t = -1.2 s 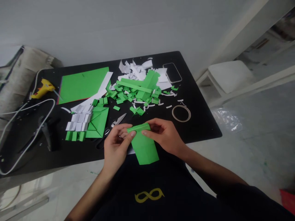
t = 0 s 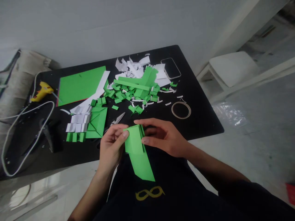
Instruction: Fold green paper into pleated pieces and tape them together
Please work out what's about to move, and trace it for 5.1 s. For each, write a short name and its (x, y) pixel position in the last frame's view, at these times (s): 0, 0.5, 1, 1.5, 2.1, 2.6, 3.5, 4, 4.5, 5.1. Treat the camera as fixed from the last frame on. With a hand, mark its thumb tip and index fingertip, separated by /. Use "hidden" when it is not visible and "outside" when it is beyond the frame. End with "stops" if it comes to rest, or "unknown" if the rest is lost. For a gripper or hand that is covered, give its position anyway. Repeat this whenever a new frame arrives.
creased green paper sheet: (139, 152) (138, 148) (147, 144) (138, 150) (138, 137) (136, 136) (137, 132) (135, 125) (135, 128) (135, 132)
left hand: (129, 131)/(126, 128) (128, 131)/(123, 130) (137, 152)/(128, 122) (128, 130)/(119, 130) (136, 140)/(132, 131) (136, 138)/(132, 132) (137, 136)/(132, 128) (135, 137)/(132, 133) (136, 137)/(134, 137) (134, 138)/(134, 137)
right hand: (141, 143)/(134, 123) (144, 135)/(145, 134) (144, 127)/(144, 127) (141, 134)/(139, 132) (139, 141)/(139, 131) (139, 140)/(139, 128) (140, 138)/(141, 123) (139, 139)/(139, 130) (139, 139)/(138, 135) (139, 141)/(138, 135)

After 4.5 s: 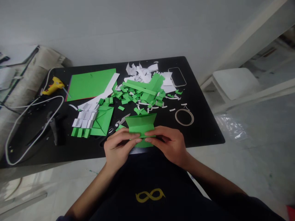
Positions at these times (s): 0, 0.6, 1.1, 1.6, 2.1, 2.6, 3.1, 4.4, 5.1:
creased green paper sheet: (142, 129) (141, 133) (139, 132) (138, 131) (140, 133) (143, 152) (149, 146) (149, 131) (147, 132)
left hand: (141, 138)/(140, 137) (139, 139)/(139, 138) (137, 137)/(133, 135) (136, 139)/(133, 136) (141, 141)/(138, 139) (137, 148)/(138, 148) (140, 146)/(142, 148) (140, 136)/(137, 136) (139, 136)/(138, 134)
right hand: (145, 140)/(144, 136) (144, 142)/(144, 136) (144, 140)/(143, 130) (144, 141)/(143, 137) (146, 142)/(147, 140) (154, 146)/(149, 150) (149, 141)/(155, 126) (146, 134)/(152, 136) (146, 134)/(150, 136)

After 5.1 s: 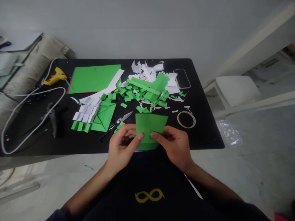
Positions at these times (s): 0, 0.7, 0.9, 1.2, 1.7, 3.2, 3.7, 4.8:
creased green paper sheet: (150, 131) (151, 148) (151, 154) (150, 152) (148, 153) (147, 149) (150, 153) (150, 151)
left hand: (142, 135)/(141, 132) (140, 139)/(145, 137) (137, 138)/(144, 141) (136, 143)/(144, 145) (135, 144)/(144, 142) (147, 158)/(145, 143) (146, 151)/(148, 145) (150, 146)/(145, 135)
right hand: (149, 134)/(152, 135) (152, 140)/(147, 136) (155, 140)/(147, 140) (164, 136)/(151, 127) (148, 147)/(151, 136) (150, 144)/(152, 138) (152, 144)/(150, 136) (151, 136)/(146, 138)

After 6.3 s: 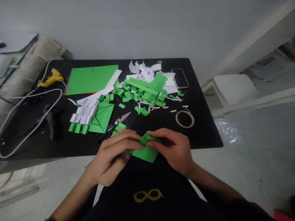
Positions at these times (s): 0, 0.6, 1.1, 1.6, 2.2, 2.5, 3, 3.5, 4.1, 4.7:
creased green paper sheet: (147, 149) (148, 145) (147, 146) (147, 146) (149, 144) stops
left hand: (130, 152)/(143, 151) (139, 141)/(139, 140) (141, 142)/(141, 143) (140, 142)/(140, 143) (138, 141)/(136, 142) (136, 139)/(134, 139) (137, 138)/(133, 139) (138, 141)/(134, 141) (138, 140)/(136, 131) (135, 137)/(138, 136)
right hand: (145, 144)/(147, 135) (144, 140)/(145, 134) (146, 138)/(145, 138) (147, 137)/(145, 138) (145, 143)/(147, 131) (145, 143)/(148, 131) (148, 137)/(149, 136) (146, 136)/(146, 137) (144, 138)/(144, 137) (141, 142)/(145, 135)

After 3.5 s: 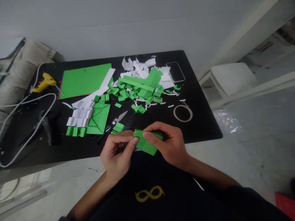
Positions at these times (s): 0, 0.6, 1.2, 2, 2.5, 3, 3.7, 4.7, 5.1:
creased green paper sheet: (147, 141) (148, 141) (146, 141) (144, 145) (145, 143) (143, 142) (141, 144) (142, 149) (143, 150)
left hand: (136, 139)/(132, 140) (135, 139)/(132, 130) (132, 136)/(135, 135) (132, 136)/(134, 135) (131, 136)/(133, 135) (139, 135)/(139, 135) (140, 136)/(140, 137) stops
right hand: (143, 134)/(143, 135) (141, 136)/(141, 135) (139, 140)/(141, 133) (141, 140)/(144, 135) (142, 139)/(144, 135) (143, 138)/(143, 135) (144, 142)/(145, 134) (152, 143)/(146, 138) (151, 138)/(145, 138)

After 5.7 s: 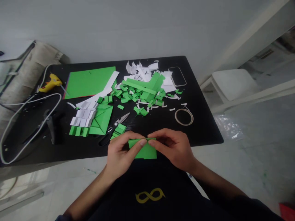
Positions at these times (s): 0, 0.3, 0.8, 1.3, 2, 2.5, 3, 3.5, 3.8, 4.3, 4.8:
creased green paper sheet: (144, 149) (143, 147) (145, 146) (145, 145) (145, 144) (147, 143) (148, 146) (150, 136) (152, 140) (150, 137) (147, 136)
left hand: (144, 139)/(145, 140) (142, 139)/(144, 138) (141, 139)/(144, 136) (141, 139)/(142, 135) (140, 137)/(142, 135) (139, 134)/(140, 132) (142, 131)/(143, 130) (144, 123)/(144, 120) (136, 119)/(133, 110) (146, 131)/(146, 126) (145, 128)/(142, 131)
right hand: (147, 142)/(147, 138) (148, 143)/(148, 137) (148, 141)/(148, 136) (148, 140)/(148, 134) (149, 136)/(148, 136) (149, 133)/(151, 136) (148, 131)/(149, 133) (153, 126)/(152, 119) (158, 125)/(158, 119) (159, 118)/(153, 126) (150, 131)/(149, 131)

